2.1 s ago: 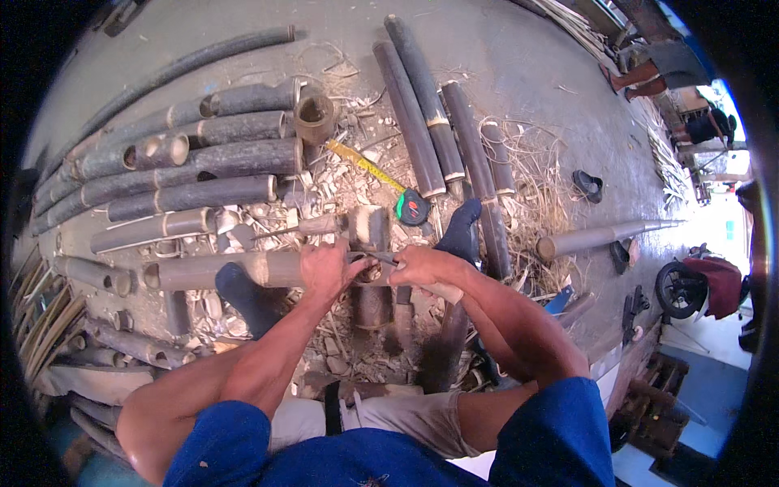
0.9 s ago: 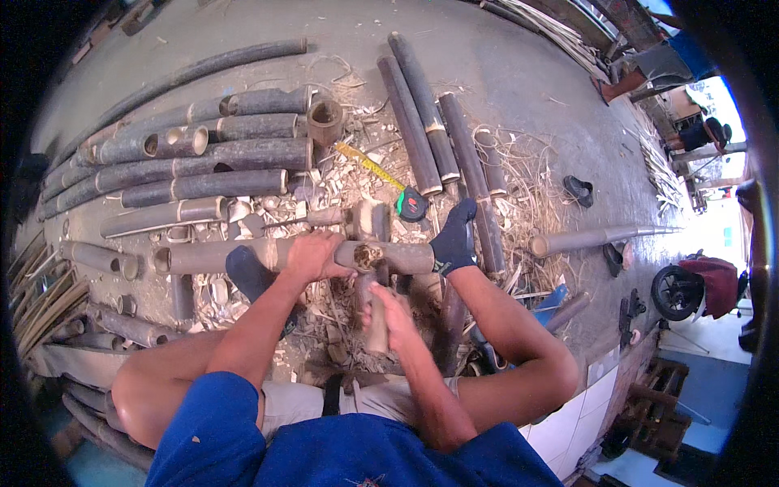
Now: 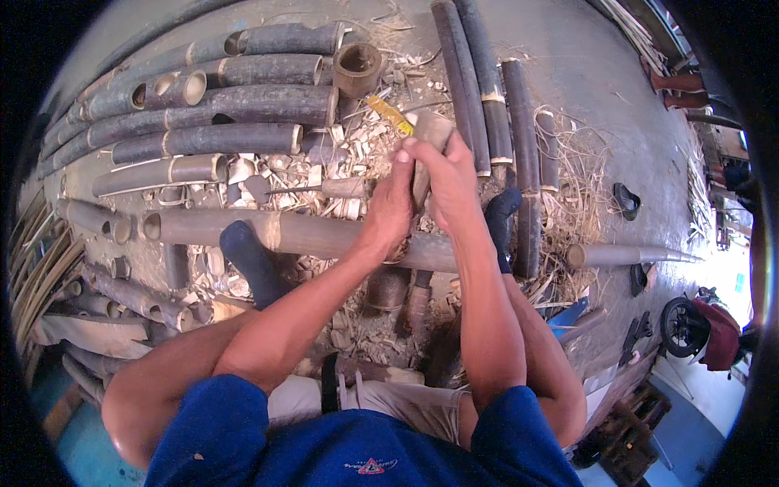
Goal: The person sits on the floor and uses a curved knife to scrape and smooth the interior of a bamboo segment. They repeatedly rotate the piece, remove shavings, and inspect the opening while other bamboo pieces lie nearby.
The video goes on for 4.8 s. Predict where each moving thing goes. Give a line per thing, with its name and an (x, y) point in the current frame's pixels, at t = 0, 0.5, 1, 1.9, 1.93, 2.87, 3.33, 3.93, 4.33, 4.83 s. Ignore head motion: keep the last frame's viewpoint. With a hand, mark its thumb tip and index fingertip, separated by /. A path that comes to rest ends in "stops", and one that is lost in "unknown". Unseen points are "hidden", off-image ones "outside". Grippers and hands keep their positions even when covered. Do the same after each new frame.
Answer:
curved knife with a thick wooden handle: (422, 170) (399, 180) (459, 236) (334, 224) (319, 232) (370, 182) (460, 221) (384, 189) (347, 205) (422, 278)
left hand: (399, 149)/(418, 181) (379, 166)/(413, 202) (468, 223)/(441, 251) (346, 242)/(345, 222) (342, 245)/(341, 226) (352, 171)/(387, 191) (457, 206)/(424, 245) (375, 191)/(371, 202) (357, 227)/(364, 220) (478, 224)/(447, 214)
right hand: (409, 136)/(415, 134) (365, 149)/(373, 155) (476, 195)/(471, 198) (302, 215)/(311, 198) (295, 235)/(302, 215) (342, 155)/(346, 156) (474, 188)/(463, 189) (362, 145)/(360, 151) (328, 200)/(336, 194) (404, 289)/(428, 275)

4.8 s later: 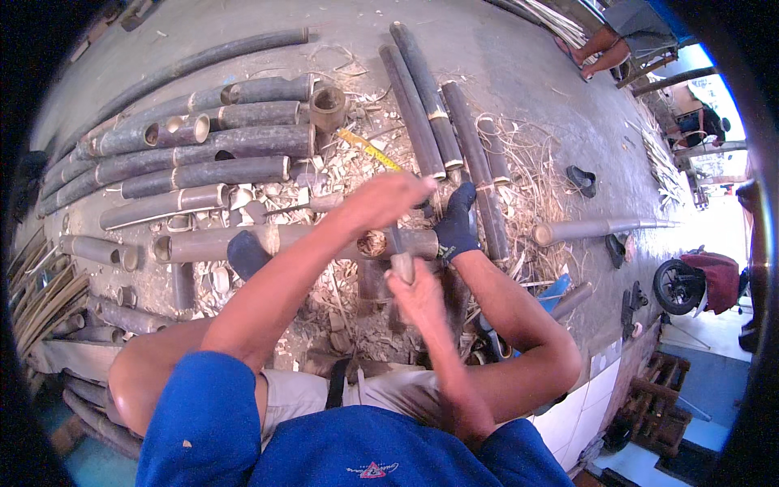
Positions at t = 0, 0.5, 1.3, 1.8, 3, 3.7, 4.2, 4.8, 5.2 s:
curved knife with a thick wooden handle: (400, 259) (383, 285) (363, 294) (365, 317) (373, 318) stops
short dark bamboo tube: (413, 112) (413, 112) (413, 112) (413, 112) (411, 178) (297, 149) (338, 139) (446, 172) (425, 193)
left hand: (434, 199)/(412, 206) (375, 263)/(354, 228) (346, 264)/(343, 227) (354, 269)/(346, 226) (357, 255)/(341, 225) (293, 119)/(290, 117) (380, 169)/(340, 136) (465, 223)/(428, 151) (451, 219)/(412, 159)
right hand: (389, 279)/(408, 265) (370, 285)/(375, 284) (348, 271)/(348, 279) (357, 321)/(371, 304) (416, 235)/(398, 243) (368, 348)/(381, 321) (371, 349)/(383, 322) (625, 231)/(620, 157) (292, 51)/(412, 74)

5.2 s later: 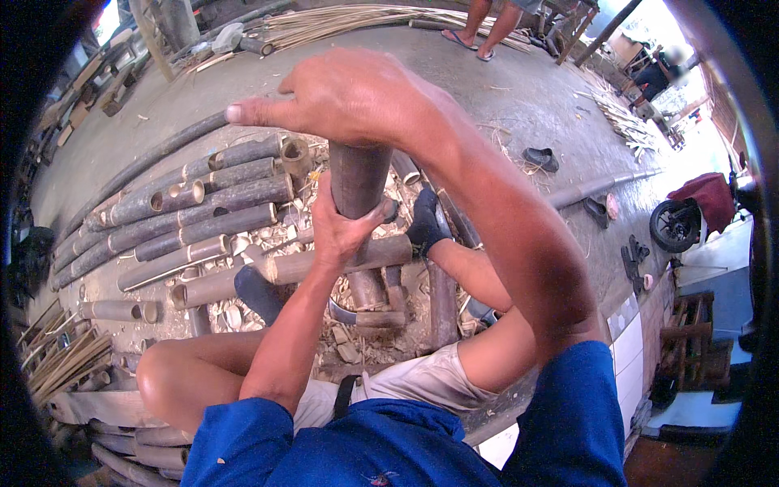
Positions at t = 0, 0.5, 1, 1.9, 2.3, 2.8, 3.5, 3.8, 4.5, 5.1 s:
short carving knife with a brown handle: (396, 292) (396, 292) (396, 292) (396, 292) (396, 292) (396, 292) (396, 292) (396, 291) (360, 288) (371, 275)
short dark bamboo tube: (358, 183) (360, 186) (366, 189) (363, 194) (435, 167) (355, 204) (341, 162) stops
left hand: (390, 201)/(352, 168) (388, 209)/(353, 177) (388, 226)/(359, 188) (393, 230)/(358, 187) (435, 211)/(404, 175) (323, 224)/(318, 234) (328, 247)/(321, 251) (327, 246)/(321, 249) (356, 284)/(345, 246) (370, 275)/(342, 252)
right hand: (245, 110)/(315, 106) (252, 127)/(308, 110) (418, 141)/(384, 114) (414, 184)/(383, 137) (475, 172)/(449, 142) (353, 227)/(360, 226) (394, 297)/(410, 295) (390, 313)/(410, 301) (356, 293)/(360, 291) (367, 289)/(368, 291)

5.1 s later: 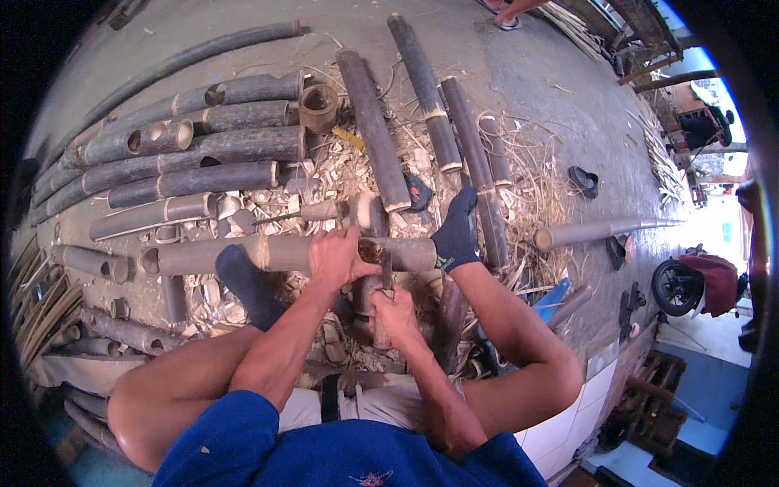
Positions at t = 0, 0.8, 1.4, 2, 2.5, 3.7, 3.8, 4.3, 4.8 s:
short carving knife with a brown handle: (386, 292) (393, 267) (347, 292) (365, 302) (331, 281) (414, 234) (410, 189) (331, 213) (378, 205)
left hand: (378, 274)/(351, 237) (365, 276)/(346, 237) (346, 265)/(338, 235) (347, 277)/(346, 234) (348, 252)/(342, 232) (413, 193)/(400, 200) (404, 166)/(402, 195) (306, 209)/(345, 208) (362, 185)/(387, 218)
right hand: (373, 293)/(373, 293) (387, 284)/(390, 269) (333, 277)/(334, 277) (352, 312)/(358, 307) (332, 250)/(329, 257) (406, 231)/(404, 215) (411, 173)/(404, 165) (293, 208)/(298, 204) (355, 174)/(361, 177)

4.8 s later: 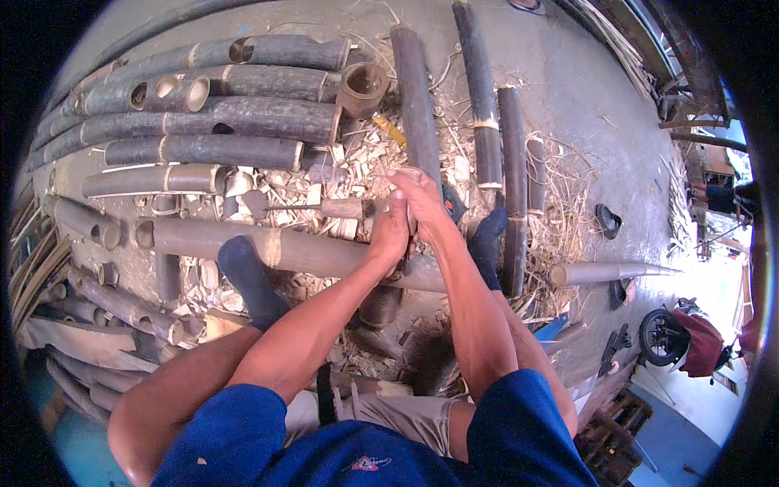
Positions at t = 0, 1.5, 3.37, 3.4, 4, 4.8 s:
short carving knife with a brown handle: (408, 213) (454, 318) (452, 459) (446, 454) (442, 443) hidden
left hand: (397, 189)/(415, 230) (484, 386)/(472, 359) (501, 483)/(488, 458) (498, 484)/(481, 459) outside/(474, 458) (234, 233)/(244, 218)
right hand: (390, 174)/(394, 175) (437, 335)/(469, 328) (409, 461)/(399, 446) (402, 453)/(393, 438) (394, 438)/(398, 415) (505, 390)/(500, 389)

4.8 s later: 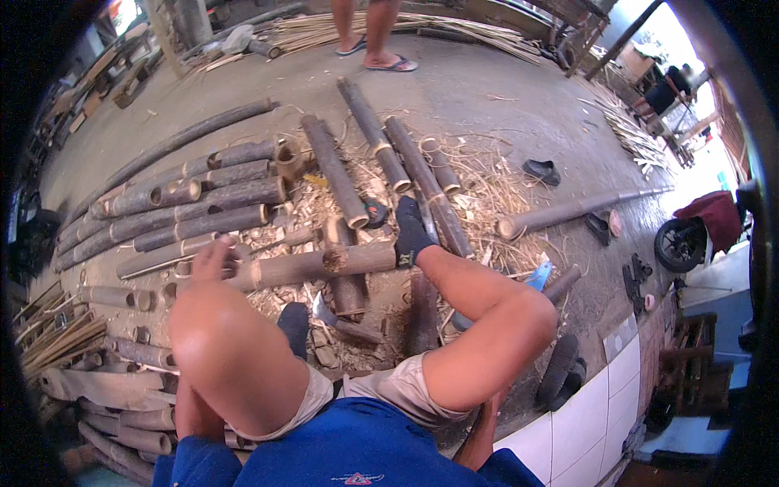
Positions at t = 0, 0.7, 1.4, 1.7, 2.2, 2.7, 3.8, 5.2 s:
long bamboo segment with a carved side hole: (292, 268) (274, 275) (279, 253) (281, 250) (283, 248) (274, 256) (275, 258) (272, 268)
long straight-bladed knife: (428, 223) (425, 216) (422, 210) (436, 235) (435, 236) (473, 254) (325, 264) (325, 262)
left hand: (222, 239)/(230, 241) (307, 291)/(303, 257) (301, 271)/(291, 238) (300, 273)/(291, 238) (299, 273)/(291, 237) (307, 272)/(296, 239) (320, 247)/(304, 243) (307, 281)/(299, 250)
right hand: (521, 358)/(518, 361) (418, 296)/(419, 293) (422, 223)/(432, 224) (442, 252)/(448, 252) (447, 253)/(450, 255) (463, 224)/(473, 219) (344, 320)/(345, 289) (345, 311)/(345, 276)

